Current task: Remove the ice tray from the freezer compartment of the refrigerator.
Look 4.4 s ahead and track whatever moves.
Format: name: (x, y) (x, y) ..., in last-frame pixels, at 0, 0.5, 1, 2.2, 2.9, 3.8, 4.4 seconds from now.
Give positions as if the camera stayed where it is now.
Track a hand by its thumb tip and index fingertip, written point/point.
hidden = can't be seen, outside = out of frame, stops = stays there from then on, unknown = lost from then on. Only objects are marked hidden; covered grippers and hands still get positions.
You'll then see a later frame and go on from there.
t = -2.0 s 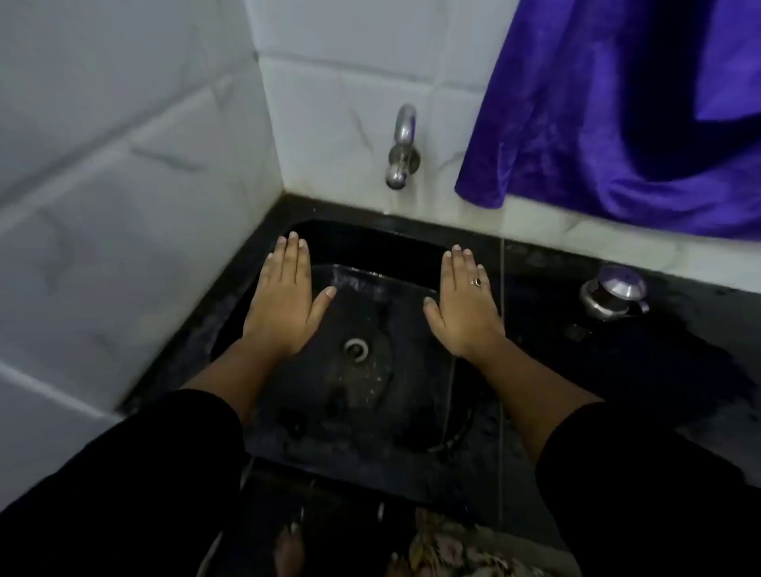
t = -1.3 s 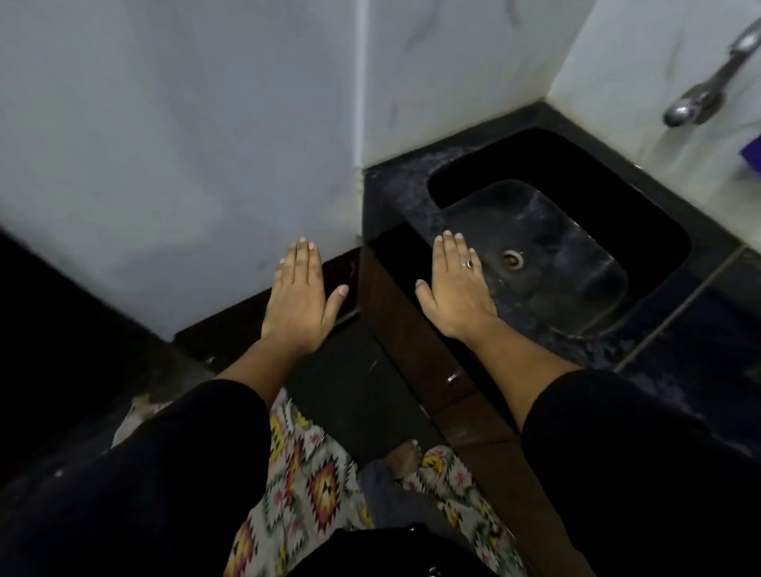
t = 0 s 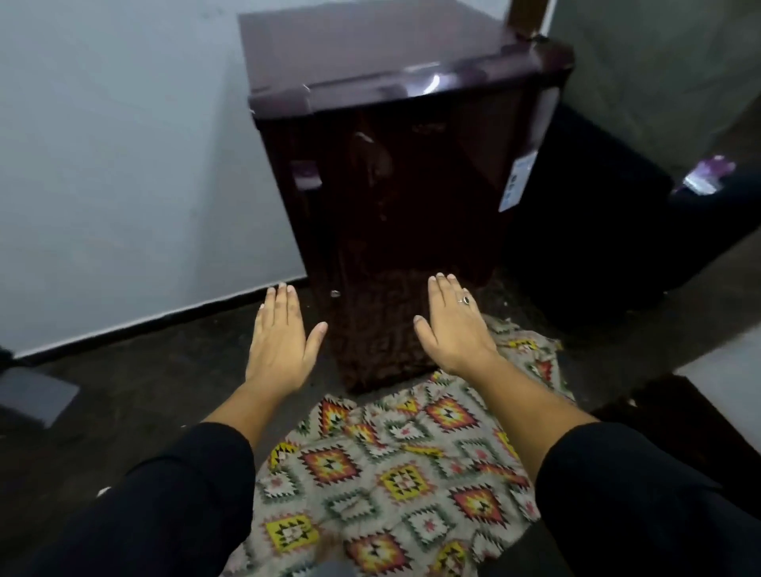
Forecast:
maroon refrigerator door: (410, 226) (394, 220) (385, 217) (517, 302) (595, 328) (581, 303) (514, 231)
left hand: (320, 321)/(286, 290) (271, 144)/(245, 92) (280, 128)/(281, 80) (541, 263)/(542, 203) outside outside (431, 215)/(419, 179)
right hand: (419, 312)/(435, 278) (318, 179)/(332, 183) (305, 170)/(300, 202) (648, 276)/(634, 288) outside outside (471, 212)/(483, 176)

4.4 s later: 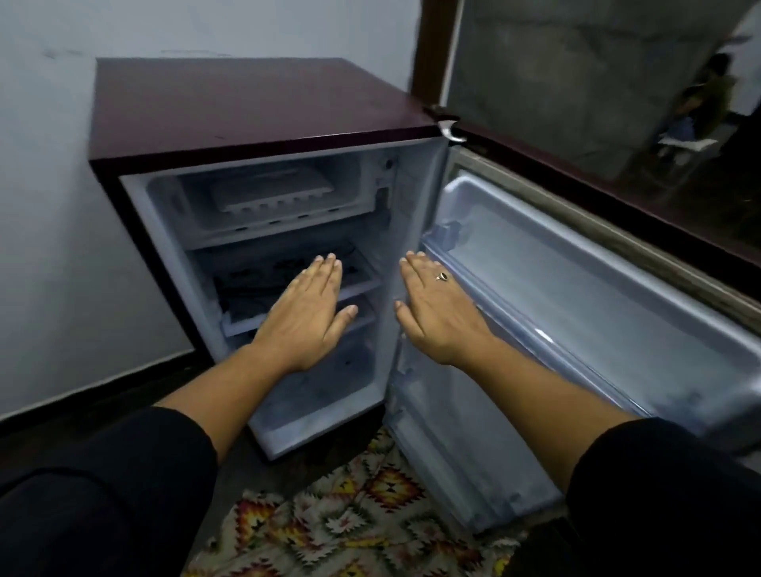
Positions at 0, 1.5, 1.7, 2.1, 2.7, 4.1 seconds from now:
white ice tray: (271, 190) (284, 198) (291, 209) (304, 241) (332, 358) outside
left hand: (352, 303)/(335, 258) (232, 200)/(237, 202) (215, 220)/(229, 217) (233, 253)/(248, 244) (244, 330)/(257, 337) outside
right hand: (399, 298)/(407, 255) (340, 186)/(338, 200) (347, 198)/(346, 202) (359, 223)/(354, 233) (426, 334)/(404, 353) unknown

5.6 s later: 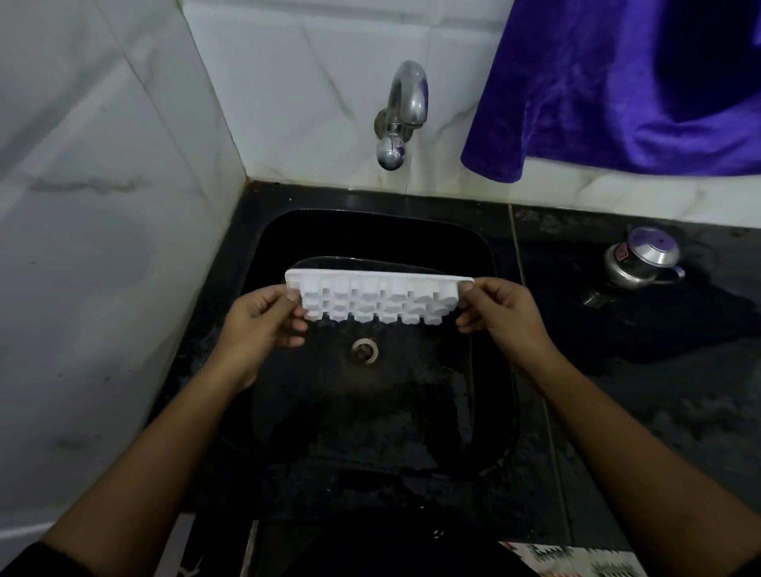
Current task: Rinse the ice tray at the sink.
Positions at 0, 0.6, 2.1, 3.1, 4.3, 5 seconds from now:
white ice tray: (378, 296) (377, 270) (357, 269) (335, 275) (354, 260) (432, 253)
left hand: (294, 295)/(306, 303) (284, 270)/(300, 278) (280, 240)/(308, 249) (255, 262)/(286, 257) (278, 249)/(307, 236) (359, 222)/(388, 226)
right hand: (464, 284)/(457, 300) (462, 262)/(454, 269) (387, 144)/(388, 154) (406, 248)/(391, 247) (423, 213)/(418, 237) (506, 224)/(491, 243)

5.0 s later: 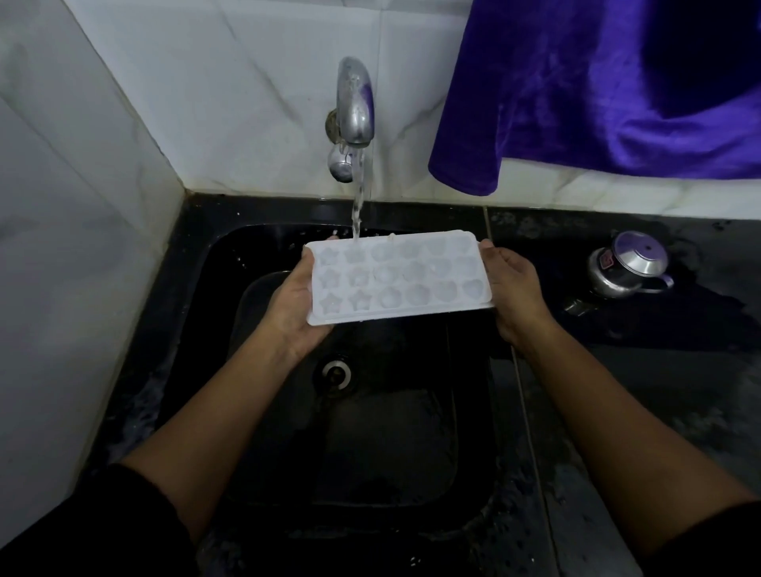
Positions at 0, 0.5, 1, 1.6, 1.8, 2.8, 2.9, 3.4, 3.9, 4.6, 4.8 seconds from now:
white ice tray: (398, 277) (402, 257) (312, 271) (329, 245) (364, 246) (322, 288) (312, 300) (311, 312) (308, 319) (321, 390) (318, 411)
left hand: (311, 247)/(347, 248) (316, 223)/(353, 224) (219, 245)/(254, 241) (242, 220)/(273, 220) (280, 218)/(312, 216) (230, 264)/(261, 259) (219, 277)/(251, 270) (214, 290)/(251, 280) (212, 297)/(249, 288) (210, 364)/(249, 348) (204, 386)/(243, 373)
right hand: (480, 242)/(464, 262) (482, 229)/(466, 248) (391, 227)/(381, 251) (405, 206)/(397, 232) (441, 211)/(432, 233) (389, 227)/(379, 253) (374, 207)/(370, 235) (346, 148)/(334, 163) (368, 248)/(369, 267) (411, 355)/(402, 359) (401, 387)/(402, 356)

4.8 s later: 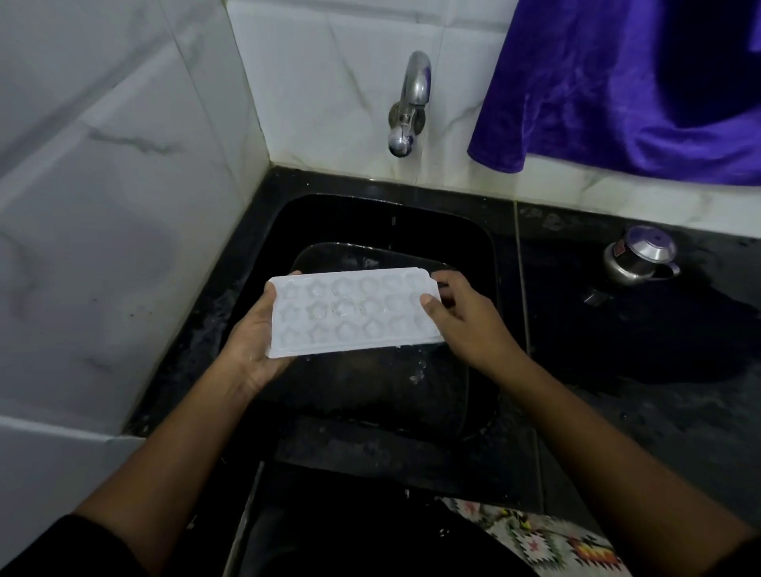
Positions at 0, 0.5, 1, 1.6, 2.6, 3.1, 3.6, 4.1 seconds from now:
white ice tray: (357, 312) (334, 299) (333, 302) (335, 308) (326, 303) (340, 312) (346, 307) (351, 306)
left hand: (277, 279)/(305, 277) (261, 259)/(291, 257) (265, 259)/(294, 258) (267, 262)/(298, 263) (261, 260)/(291, 259) (268, 268)/(299, 269) (276, 273)/(302, 270) (280, 278)/(307, 276)
right hand: (425, 297)/(428, 281) (389, 309)/(393, 296) (377, 316)/(392, 305) (380, 296)/(395, 286) (378, 283)/(382, 291) (394, 277)/(398, 285) (401, 285)/(404, 277) (400, 291)/(405, 279)

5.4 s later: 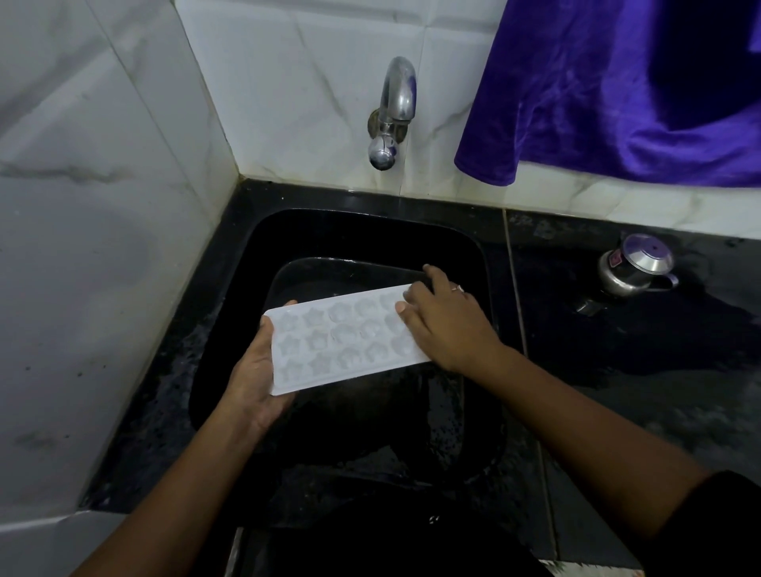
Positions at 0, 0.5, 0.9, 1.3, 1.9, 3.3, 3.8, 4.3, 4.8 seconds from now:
white ice tray: (353, 338) (350, 332) (354, 329) (355, 331) (356, 330) (356, 328) (353, 330) (361, 327) (368, 330)
left hand: (270, 310)/(298, 305) (271, 302)/(300, 298) (274, 303)/(303, 299) (279, 302)/(309, 298) (277, 300)/(305, 299) (278, 299)/(307, 296) (273, 304)/(304, 299) (283, 299)/(312, 295) (287, 301)/(323, 297)
right hand: (405, 305)/(409, 299) (407, 299)/(409, 291) (395, 299)/(394, 288) (391, 301)/(391, 295) (389, 302)/(389, 293) (390, 299)/(391, 293) (391, 308)/(389, 296) (392, 306)/(391, 297) (376, 309)/(376, 303)

